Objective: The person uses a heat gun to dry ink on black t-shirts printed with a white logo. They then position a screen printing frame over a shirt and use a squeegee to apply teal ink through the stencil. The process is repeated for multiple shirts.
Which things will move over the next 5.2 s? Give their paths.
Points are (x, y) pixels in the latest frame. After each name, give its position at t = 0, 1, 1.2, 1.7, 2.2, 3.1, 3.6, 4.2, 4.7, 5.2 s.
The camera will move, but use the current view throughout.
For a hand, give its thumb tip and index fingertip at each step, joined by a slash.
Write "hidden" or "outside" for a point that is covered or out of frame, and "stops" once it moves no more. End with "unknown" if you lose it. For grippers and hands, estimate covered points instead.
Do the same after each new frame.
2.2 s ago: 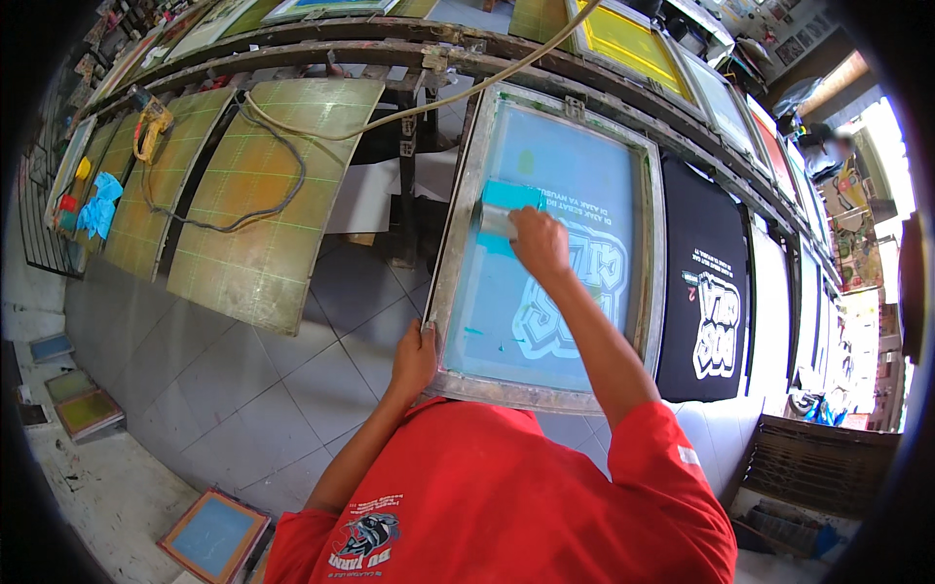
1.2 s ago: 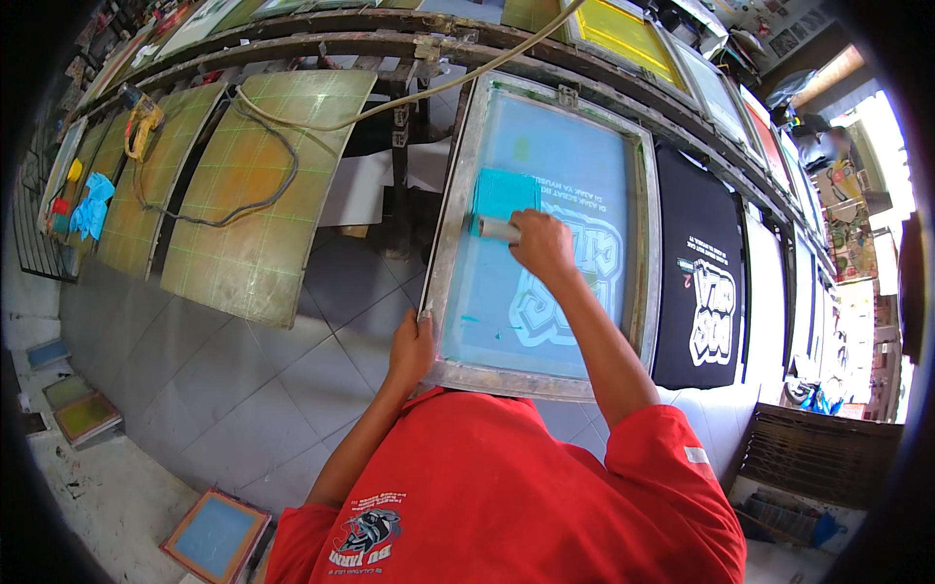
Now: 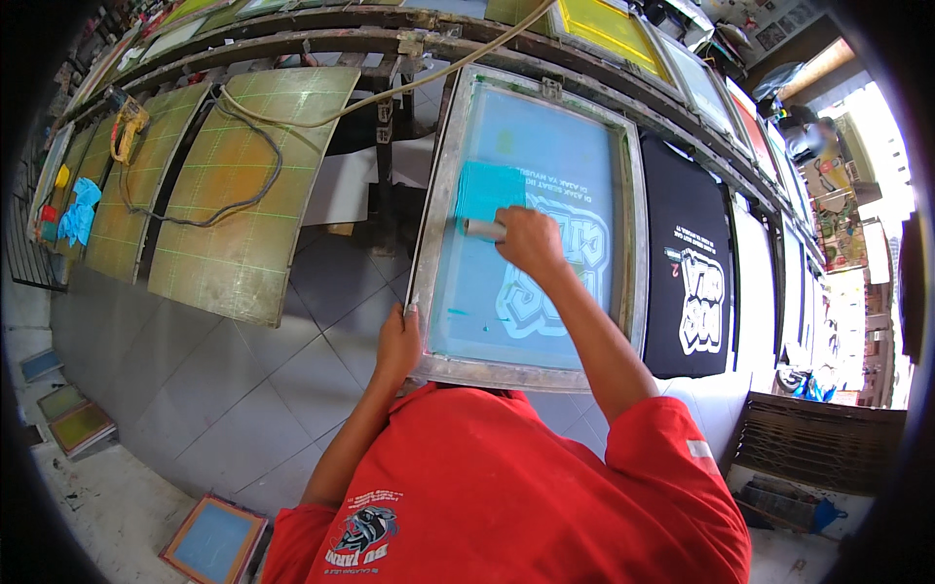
screen printing frame with teal ink: (535, 228) (538, 225) (537, 227) (536, 234) (539, 237) (544, 234) (625, 307) (678, 382) (709, 362) (695, 301)
metal-handled squeegee with teal edge: (492, 231) (496, 219) (507, 202) (481, 326) (472, 352) (469, 338) (523, 414) (578, 443) (634, 429) (634, 391)
left hand: (412, 308)/(413, 316) (412, 304)/(409, 310) (412, 303)/(410, 308) (413, 296)/(410, 301) (413, 290)/(408, 295) (407, 292)/(398, 298) (483, 374)/(467, 374) (582, 402)/(561, 399) (636, 392)/(618, 394) (613, 358)/(599, 366)
right hand: (510, 238)/(506, 228) (514, 229)/(510, 219) (525, 217)/(523, 201) (504, 341)/(497, 325) (458, 382)/(471, 349) (651, 333)/(640, 348) (676, 445)/(659, 446) (667, 506)/(651, 504) (715, 468)/(699, 479) (730, 390)/(716, 402)

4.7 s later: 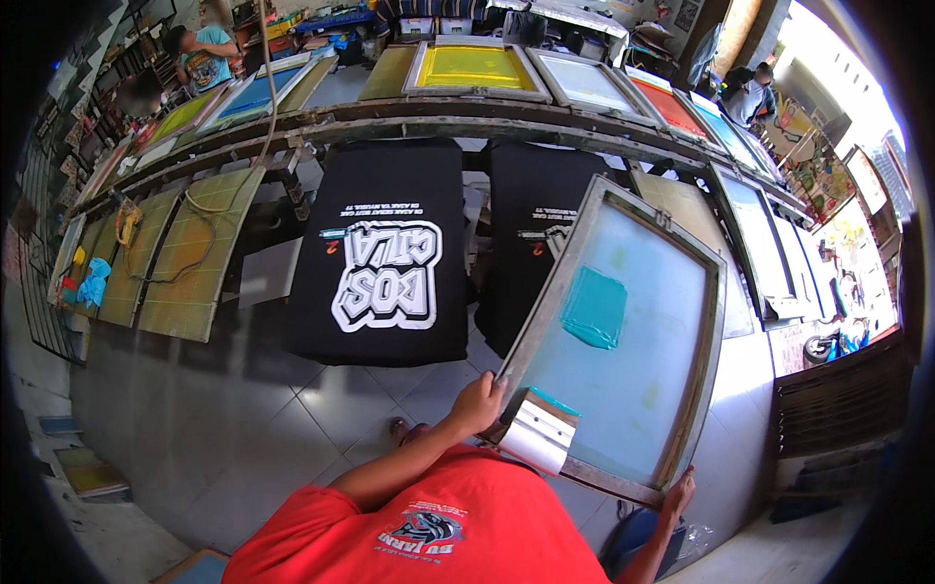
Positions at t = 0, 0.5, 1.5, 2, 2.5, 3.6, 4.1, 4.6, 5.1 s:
screen printing frame with teal ink: (621, 336) (577, 274) (579, 248) (571, 251) (576, 252) (570, 247) (569, 243) stops
metal-handled squeegee with teal edge: (541, 431) (519, 385) (532, 352) (528, 355) (548, 343) (551, 306) (543, 271) (532, 223) (541, 271)
left hand: (505, 380)/(492, 388) (467, 347)/(462, 361) (479, 323)/(473, 338) (476, 326)/(469, 338) (486, 320)/(480, 335) (494, 322)/(490, 331) stops
right hand: (694, 466)/(678, 485) (682, 366)/(673, 386) (679, 319)/(671, 341) (670, 321)/(665, 335) (559, 382)/(557, 350) (569, 316)/(563, 299) (555, 280)/(548, 267) (547, 231)/(541, 222) (553, 280)/(546, 266)

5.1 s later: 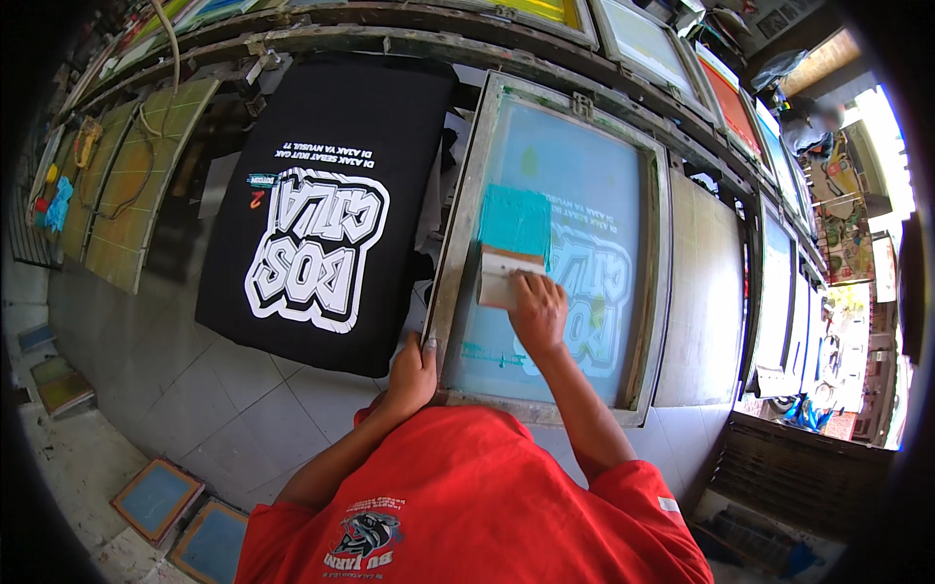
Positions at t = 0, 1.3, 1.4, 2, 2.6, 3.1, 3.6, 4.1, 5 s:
metal-handled squeegee with teal edge: (510, 279) (525, 208) (527, 199) (528, 212) (513, 250) (513, 278) (521, 232) (521, 208) (502, 317)
right hand: (521, 295)/(517, 275) (546, 225)/(542, 213) (542, 214)/(537, 201) (545, 227)/(539, 211) (530, 261)/(530, 248) (529, 289)/(524, 277) (541, 242)/(534, 228) (538, 220)/(535, 208) (520, 334)/(517, 318)

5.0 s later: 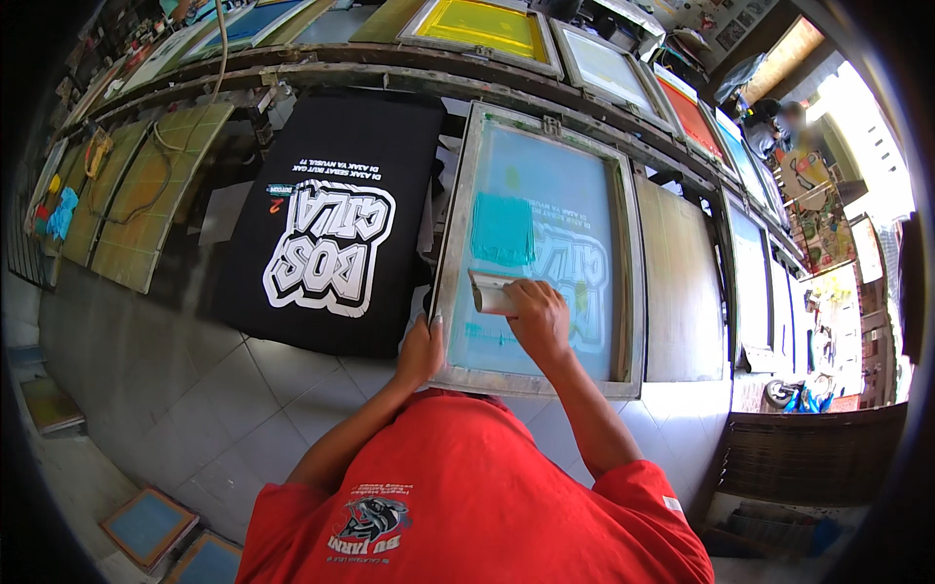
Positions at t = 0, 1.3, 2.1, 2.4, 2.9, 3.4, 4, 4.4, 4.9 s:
screen printing frame with teal ink: (544, 245) (560, 260) (706, 286) (720, 287) (720, 286) (714, 286) (710, 285) (565, 222) (565, 222)
metal-handled squeegee with teal edge: (498, 295) (485, 356) (613, 367) (637, 358) (640, 354) (635, 354) (668, 359) stops
left hand: (437, 321)/(432, 325) (435, 311)/(426, 321) (593, 333)/(579, 339) (626, 326)/(613, 332) (626, 326)/(611, 332) (626, 325)/(613, 331) (632, 345)/(612, 337) (527, 430)/(507, 422) (367, 539)/(367, 546)
right hand: (515, 310)/(511, 293) (653, 354)/(642, 373) (724, 365)/(710, 377) (732, 362)/(719, 374) (736, 355)/(722, 365) (726, 355)/(719, 360) (795, 396)/(790, 380) (800, 479)/(794, 498) outside

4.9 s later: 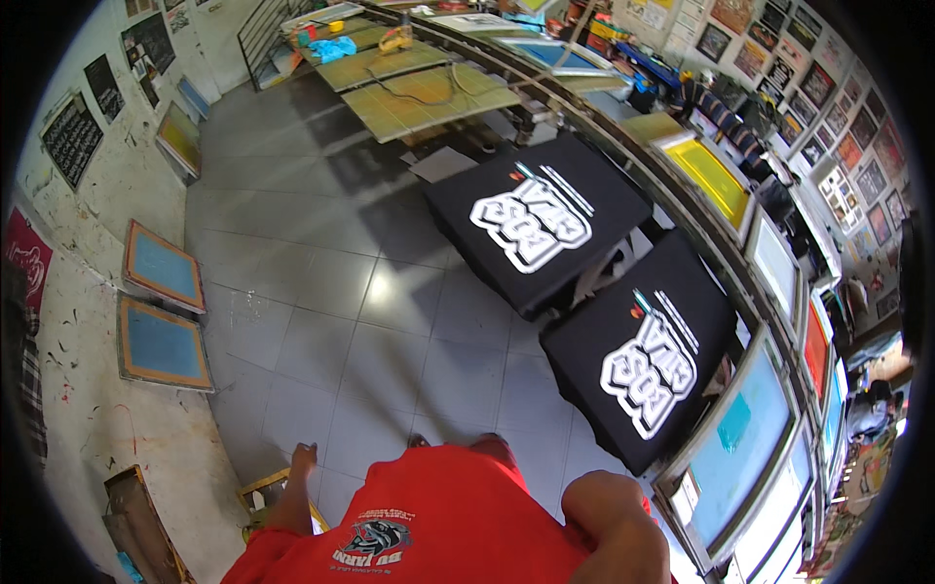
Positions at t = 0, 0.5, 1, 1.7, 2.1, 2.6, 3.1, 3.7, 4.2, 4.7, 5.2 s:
yellow heat gun: (396, 38) (396, 38) (396, 38) (396, 38) (396, 38) (399, 39) (399, 26) (409, 14) (451, 47) (510, 79) (525, 85)
left hand: (321, 441)/(312, 446) (331, 383)/(329, 386) (286, 372)/(287, 380) (321, 83)/(324, 88) (354, 52)/(356, 58) (400, 51)/(404, 58) (397, 41)/(400, 46) (403, 32)/(414, 30) (455, 71)/(469, 62) (502, 99)/(516, 94) (507, 105)/(520, 98)
right hand: outside (431, 306)/(332, 304) (315, 81)/(278, 97) (383, 206)/(379, 217) (392, 222)/(386, 229) (313, 223)/(308, 234) (308, 204)/(304, 215) (324, 264)/(320, 271) (333, 300)/(332, 306) (305, 318)/(300, 322) (386, 379)/(381, 380)

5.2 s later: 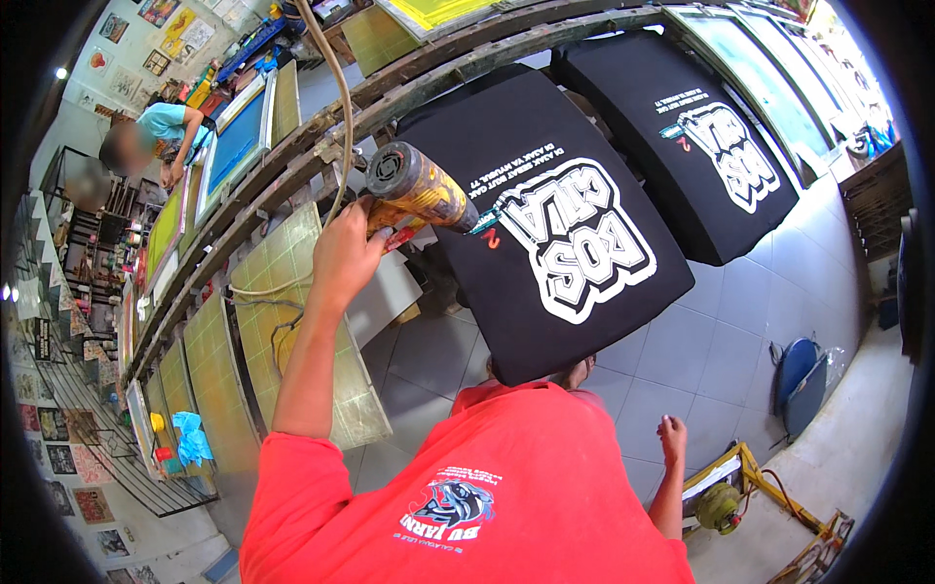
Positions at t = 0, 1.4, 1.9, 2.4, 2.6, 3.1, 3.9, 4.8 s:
yellow heat gun: (413, 188) (436, 181) (445, 178) (435, 179) (440, 177) (457, 168) (463, 165) (591, 83)
left hand: (382, 231)/(371, 203) (395, 223)/(384, 197) (402, 217)/(390, 195) (391, 218)/(376, 201) (395, 215)/(380, 200) (412, 207)/(399, 184) (417, 200)/(404, 177) (557, 104)/(540, 80)
right hand: (663, 418)/(659, 422) (647, 436)/(645, 440) (646, 437)/(643, 441) (645, 438)/(642, 442) (644, 437)/(642, 441) (644, 439)/(641, 444) (644, 441)/(642, 445) (654, 466)/(649, 472)

